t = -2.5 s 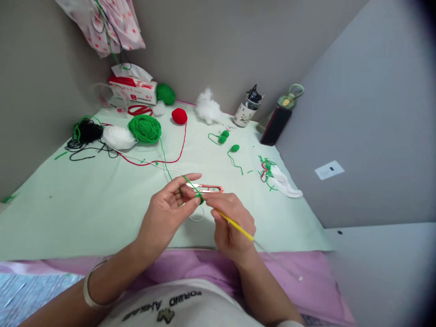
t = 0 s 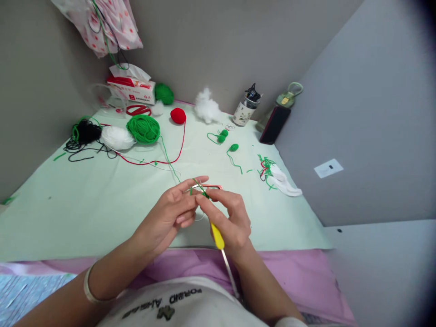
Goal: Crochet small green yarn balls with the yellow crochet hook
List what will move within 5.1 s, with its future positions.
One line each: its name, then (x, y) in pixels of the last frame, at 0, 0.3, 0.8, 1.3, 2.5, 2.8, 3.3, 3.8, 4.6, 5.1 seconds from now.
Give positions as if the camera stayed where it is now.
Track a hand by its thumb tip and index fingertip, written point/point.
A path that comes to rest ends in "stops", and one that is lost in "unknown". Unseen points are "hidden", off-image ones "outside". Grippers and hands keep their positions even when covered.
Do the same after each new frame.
yellow crochet hook: (217, 236) (250, 197) (249, 209) (247, 193) (226, 230) (252, 198) (252, 193) (258, 215) (252, 190) (243, 189)
left hand: (206, 193)/(208, 178) (205, 193)/(208, 175) (206, 190)/(210, 181) (209, 197)/(210, 181) (209, 193)/(212, 179) (206, 191)/(209, 182) (207, 196)/(213, 184) (206, 195)/(206, 180) (207, 197)/(210, 187) (209, 196)/(208, 179)
right hand: (209, 207)/(196, 199) (232, 195)/(220, 194) (223, 199)/(215, 193) (230, 192)/(220, 191) (211, 205)/(200, 199) (230, 193)/(219, 192) (236, 193)/(223, 194) (231, 207)/(219, 200) (240, 189)/(228, 191) (234, 185)/(224, 188)

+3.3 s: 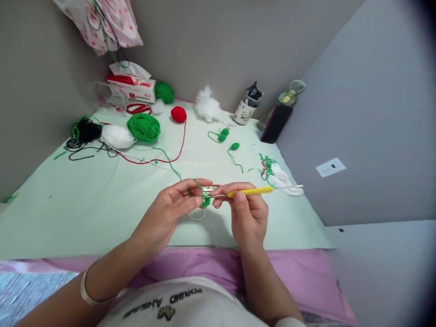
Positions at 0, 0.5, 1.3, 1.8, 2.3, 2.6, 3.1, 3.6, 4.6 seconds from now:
yellow crochet hook: (253, 192) (259, 214) (253, 189) (244, 187) (252, 196) (256, 215) (255, 222) (217, 238) (246, 199)
right hand: (236, 191)/(223, 193) (231, 206)/(219, 199) (240, 187)/(228, 190) (234, 184)/(224, 187) (235, 193)/(223, 194) (228, 207)/(217, 201) (226, 210)/(216, 201) (208, 209)/(196, 201) (225, 193)/(215, 193)

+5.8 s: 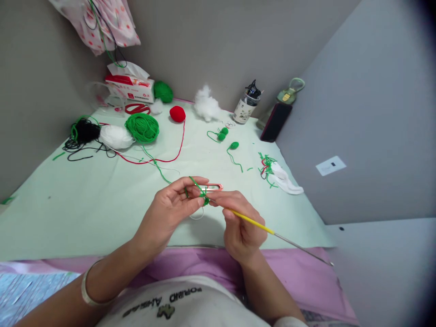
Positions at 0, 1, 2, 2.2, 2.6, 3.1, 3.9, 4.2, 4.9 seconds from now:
yellow crochet hook: (255, 223) (252, 205) (238, 219) (254, 201) (245, 194) (256, 206) (251, 197) (255, 200) (249, 193)
left hand: (207, 197)/(208, 183) (202, 191)/(202, 174) (205, 192)/(212, 182) (203, 191)/(206, 179) (206, 197)/(205, 178) (205, 197)/(205, 181) (205, 193)/(208, 177) (203, 193)/(206, 179) (211, 200)/(214, 178)
right hand: (225, 210)/(213, 202) (232, 200)/(222, 196) (217, 205)/(208, 197) (233, 197)/(222, 195) (229, 192)/(218, 190) (231, 202)/(219, 198) (231, 195)/(221, 194) (233, 196)/(223, 194) (234, 191)/(223, 191)

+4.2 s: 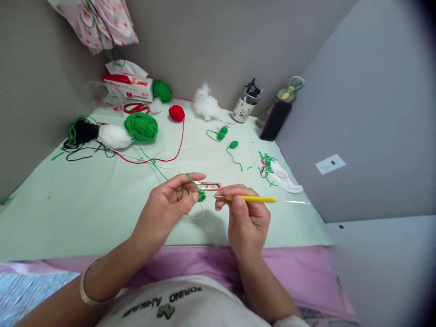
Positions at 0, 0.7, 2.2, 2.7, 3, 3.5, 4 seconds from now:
yellow crochet hook: (255, 199) (249, 191) (235, 199) (241, 175) (241, 166) (232, 174) (223, 172)
small green crochet piece: (201, 195) (203, 197) (203, 193) (213, 173) (216, 159) (215, 159) hidden
left hand: (203, 192)/(206, 178) (211, 199)/(214, 177) (208, 195)/(207, 179) (220, 164)/(213, 167) (225, 149)/(216, 154) (226, 155)/(217, 156) (217, 155)/(208, 159)
right hand: (233, 195)/(223, 193) (234, 189)/(223, 190) (206, 196)/(207, 193) (220, 177)/(221, 150) (221, 167)/(215, 179) (225, 151)/(218, 170) (229, 147)/(223, 163)

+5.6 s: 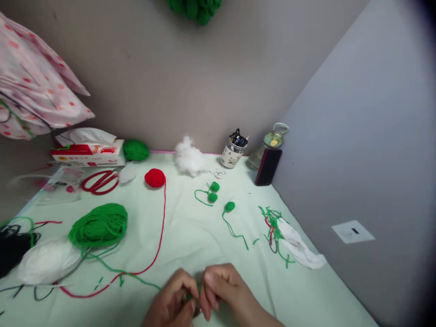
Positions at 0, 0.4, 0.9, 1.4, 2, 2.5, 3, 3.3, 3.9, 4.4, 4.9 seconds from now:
yellow crochet hook: hidden (209, 324) (202, 313) (192, 278) (200, 251) (200, 251) (199, 251) (199, 251) (195, 254) stops
small green crochet piece: hidden (185, 309) (186, 321) (182, 292) (178, 281) (183, 284) (179, 281) (181, 279) (182, 278) (180, 279) hidden
left hand: (200, 292)/(191, 296) (190, 295)/(189, 299) (197, 308)/(181, 308) (189, 285)/(188, 287) (185, 274)/(177, 274) (187, 278)/(181, 272) (184, 271)/(180, 272) (184, 271)/(182, 273) (185, 273)/(180, 284) (185, 277)/(178, 273) (191, 278)/(182, 278)
right hand: (204, 274)/(211, 308) (210, 277)/(208, 291) (203, 302)/(209, 298) (190, 270)/(193, 277) (189, 277)/(179, 281) (186, 269)/(184, 277) (184, 278)/(185, 280) (185, 279)/(184, 283) (187, 277)/(183, 280) (191, 272)/(188, 280) (188, 277)/(186, 286)

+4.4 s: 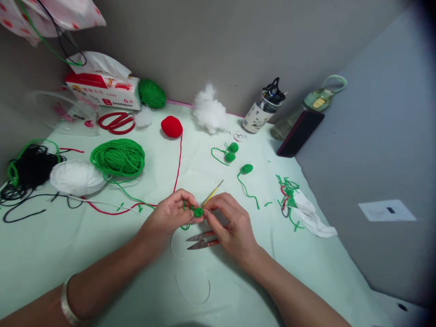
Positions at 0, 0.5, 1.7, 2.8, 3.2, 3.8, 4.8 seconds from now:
yellow crochet hook: (212, 193) (213, 194) (208, 194) (211, 194) (209, 207) hidden outside
small green crochet piece: (198, 213) hidden (195, 214) (190, 206) (181, 211) hidden outside
red-handled thread snips: (204, 240) (204, 240) (209, 239) (208, 211) (228, 211) (266, 320) (266, 320)
left hand: (203, 211)/(196, 208) (210, 212)/(199, 212) (200, 204)/(196, 206) (202, 209)/(195, 202) (201, 212)/(194, 206) outside outside
right hand: (208, 209)/(205, 216) (205, 213)/(203, 219) (208, 242)/(207, 228) (206, 213)/(205, 226) (227, 214)/(225, 210) unknown

